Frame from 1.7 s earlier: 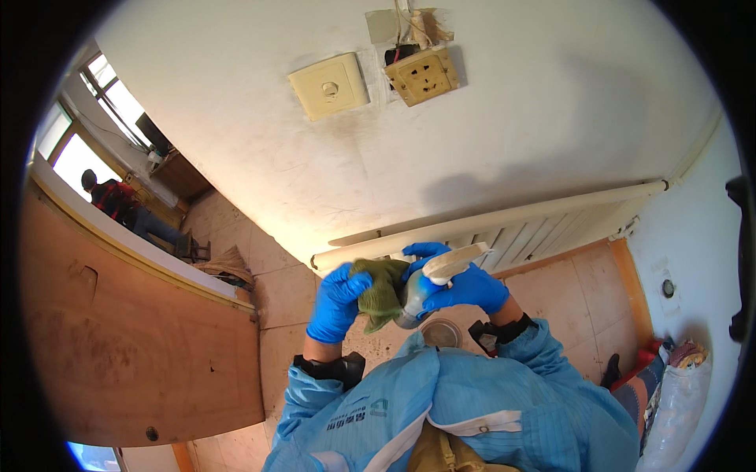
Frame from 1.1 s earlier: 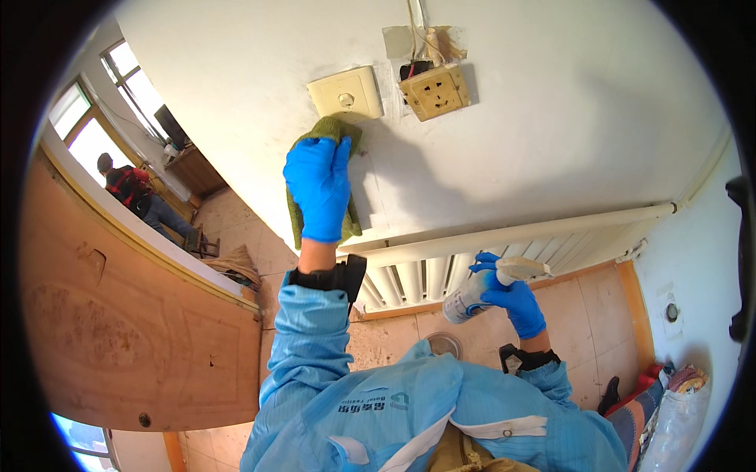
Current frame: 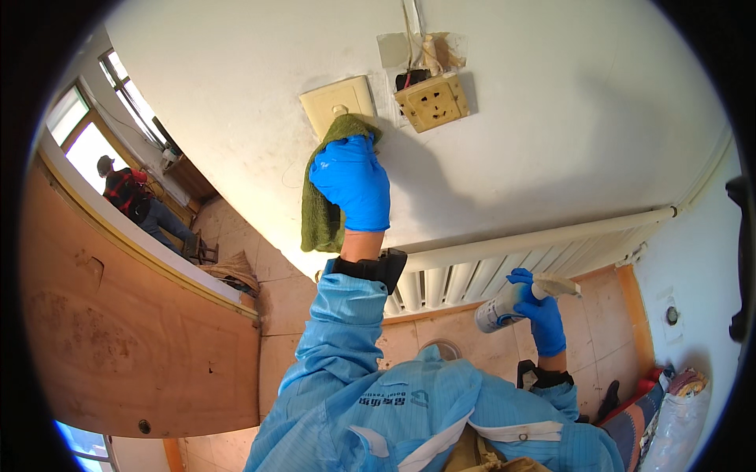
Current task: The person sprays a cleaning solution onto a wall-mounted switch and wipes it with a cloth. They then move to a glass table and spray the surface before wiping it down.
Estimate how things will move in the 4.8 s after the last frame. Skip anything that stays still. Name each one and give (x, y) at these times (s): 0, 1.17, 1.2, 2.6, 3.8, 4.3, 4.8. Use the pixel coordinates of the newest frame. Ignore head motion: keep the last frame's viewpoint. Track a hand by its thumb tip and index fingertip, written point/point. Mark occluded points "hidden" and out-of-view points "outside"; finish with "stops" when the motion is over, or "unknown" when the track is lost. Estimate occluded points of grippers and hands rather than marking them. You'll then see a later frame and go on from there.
green cleaning cloth: (320, 201) (311, 202) (313, 205) (384, 173) (364, 151) (368, 175) (380, 179)
spray bottle: (508, 304) (492, 301) stops
left hand: (359, 144)/(351, 144) (351, 148)/(355, 139) (353, 147)/(357, 137) (377, 116)/(358, 116) (319, 102)/(314, 121) (325, 135)/(325, 144) (340, 138)/(342, 146)
right hand: (516, 308)/(515, 280) (501, 308)/(494, 278) (501, 307)/(495, 278) (505, 305)/(500, 277) (504, 303)/(505, 273) stops

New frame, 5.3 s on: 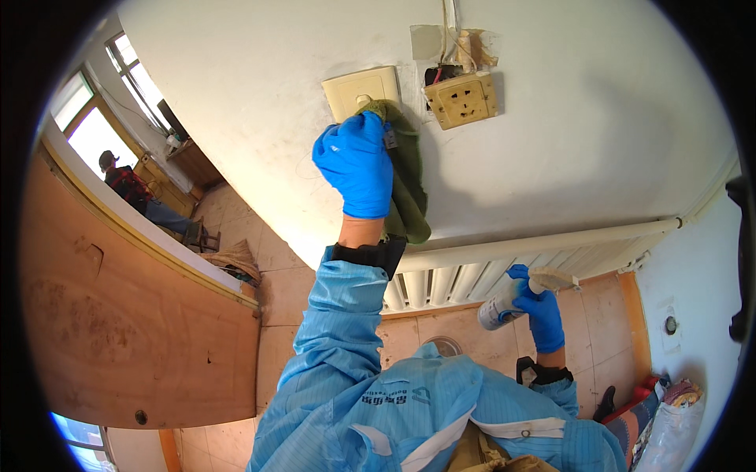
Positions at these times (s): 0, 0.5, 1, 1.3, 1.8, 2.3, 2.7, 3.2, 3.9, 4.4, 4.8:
green cleaning cloth: (405, 171) (394, 167) (390, 178) (392, 167) (388, 173) (391, 173) (392, 174) (392, 173) (378, 201) (384, 140) (423, 154)
left hand: (373, 126)/(372, 133) (366, 127)/(361, 135) (366, 132)/(363, 138) (364, 123)/(361, 130) (364, 128)/(360, 131) (366, 127)/(362, 131) (365, 126)/(361, 134) (361, 131)/(358, 137) (350, 151)/(352, 148) (360, 83)/(350, 87) (391, 85)/(395, 88)

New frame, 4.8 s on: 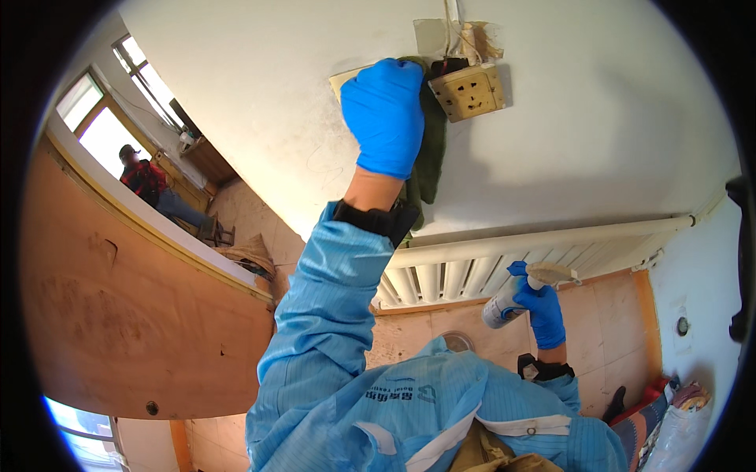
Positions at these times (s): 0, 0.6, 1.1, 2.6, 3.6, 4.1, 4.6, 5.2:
green cleaning cloth: (431, 147) (413, 146) (390, 148) (414, 139) (395, 175) (409, 187) (438, 161) (405, 117)
spray bottle: (509, 299) (513, 298) (511, 298) (529, 308) (517, 302) (512, 310) stops
left hand: (397, 80)/(401, 83) (367, 68)/(361, 77) (345, 85)/(335, 95) (367, 64)/(355, 70) (349, 109)/(337, 112) (368, 120)/(360, 122) (404, 107)/(396, 118) (388, 108)/(386, 112)
right hand: (517, 299)/(518, 270) (522, 297)/(523, 268) (521, 297)/(522, 268) (541, 309)/(542, 279) (533, 299)/(529, 273) stops

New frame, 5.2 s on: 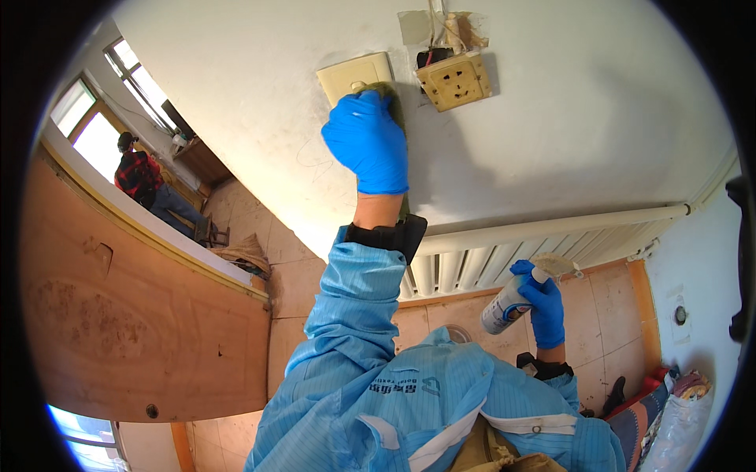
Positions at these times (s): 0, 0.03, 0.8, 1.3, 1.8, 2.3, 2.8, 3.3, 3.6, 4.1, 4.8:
green cleaning cloth: (393, 109) (397, 110) (344, 224) (304, 153) (300, 153) (305, 180) (317, 181) (338, 168) (326, 186) (328, 168) (307, 168)
left hand: (376, 100)/(374, 104) (379, 100)/(376, 105) (280, 156)/(297, 161) (372, 93)/(360, 95) (364, 88)/(355, 98) (357, 113)/(348, 117) (364, 114)/(361, 112) (392, 107)/(386, 105) (370, 118)/(367, 119) (368, 84)/(365, 95) (353, 78)/(345, 87)

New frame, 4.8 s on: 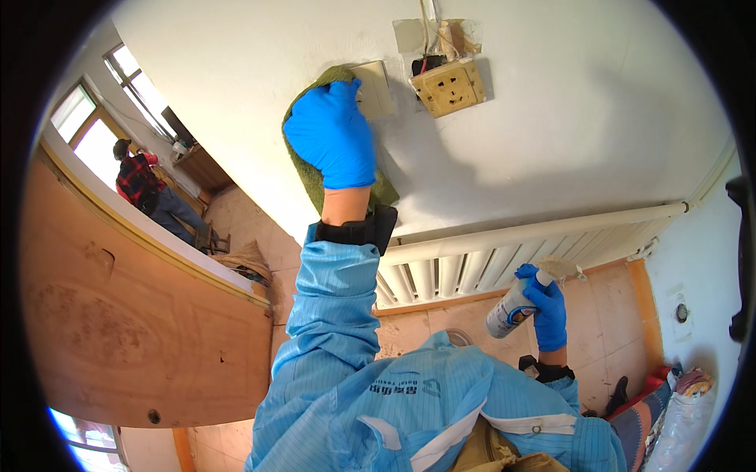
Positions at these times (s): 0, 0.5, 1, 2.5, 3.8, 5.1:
green cleaning cloth: (307, 175) (309, 198) (359, 188) (348, 192) (369, 195) (369, 184)
left hand: (351, 86)/(344, 95) (339, 107)/(333, 113) (347, 109)/(342, 110) (340, 119)/(339, 119) (355, 124)/(356, 117) (334, 83)/(325, 94)

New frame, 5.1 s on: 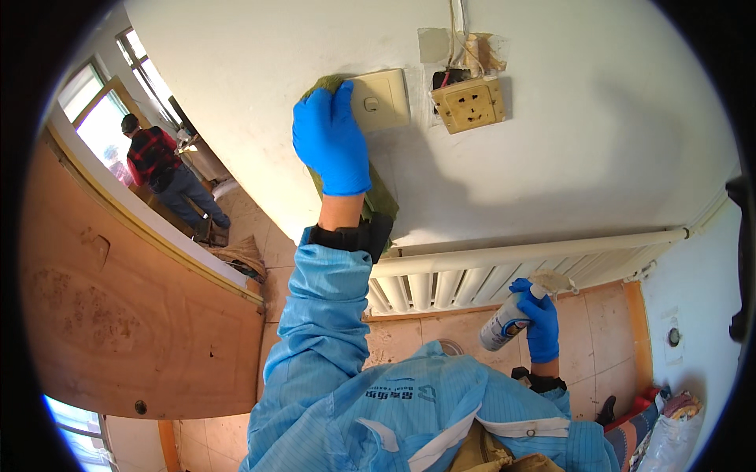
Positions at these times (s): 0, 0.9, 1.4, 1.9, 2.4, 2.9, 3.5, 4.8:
green cleaning cloth: (377, 195) (348, 151) (324, 196) (325, 172) (402, 213) (333, 197) (400, 217) (264, 326)
spray bottle: (510, 319) (503, 315) (507, 323) (510, 327) (516, 327) (521, 331) (506, 328) (473, 327)
left hand: (349, 87)/(339, 98) (409, 112)/(416, 104) (380, 132)/(365, 145) (392, 86)/(375, 101) (393, 123)/(379, 132) (373, 114)/(362, 129) (401, 153)/(396, 162) (211, 325)/(210, 310)
right hand: (526, 306)/(522, 286) (520, 304)/(516, 283) (526, 312)/(522, 290) (529, 315)/(526, 295) (536, 317)/(533, 296) (539, 321)/(538, 299) (524, 317)/(521, 295) (488, 312)/(482, 291)

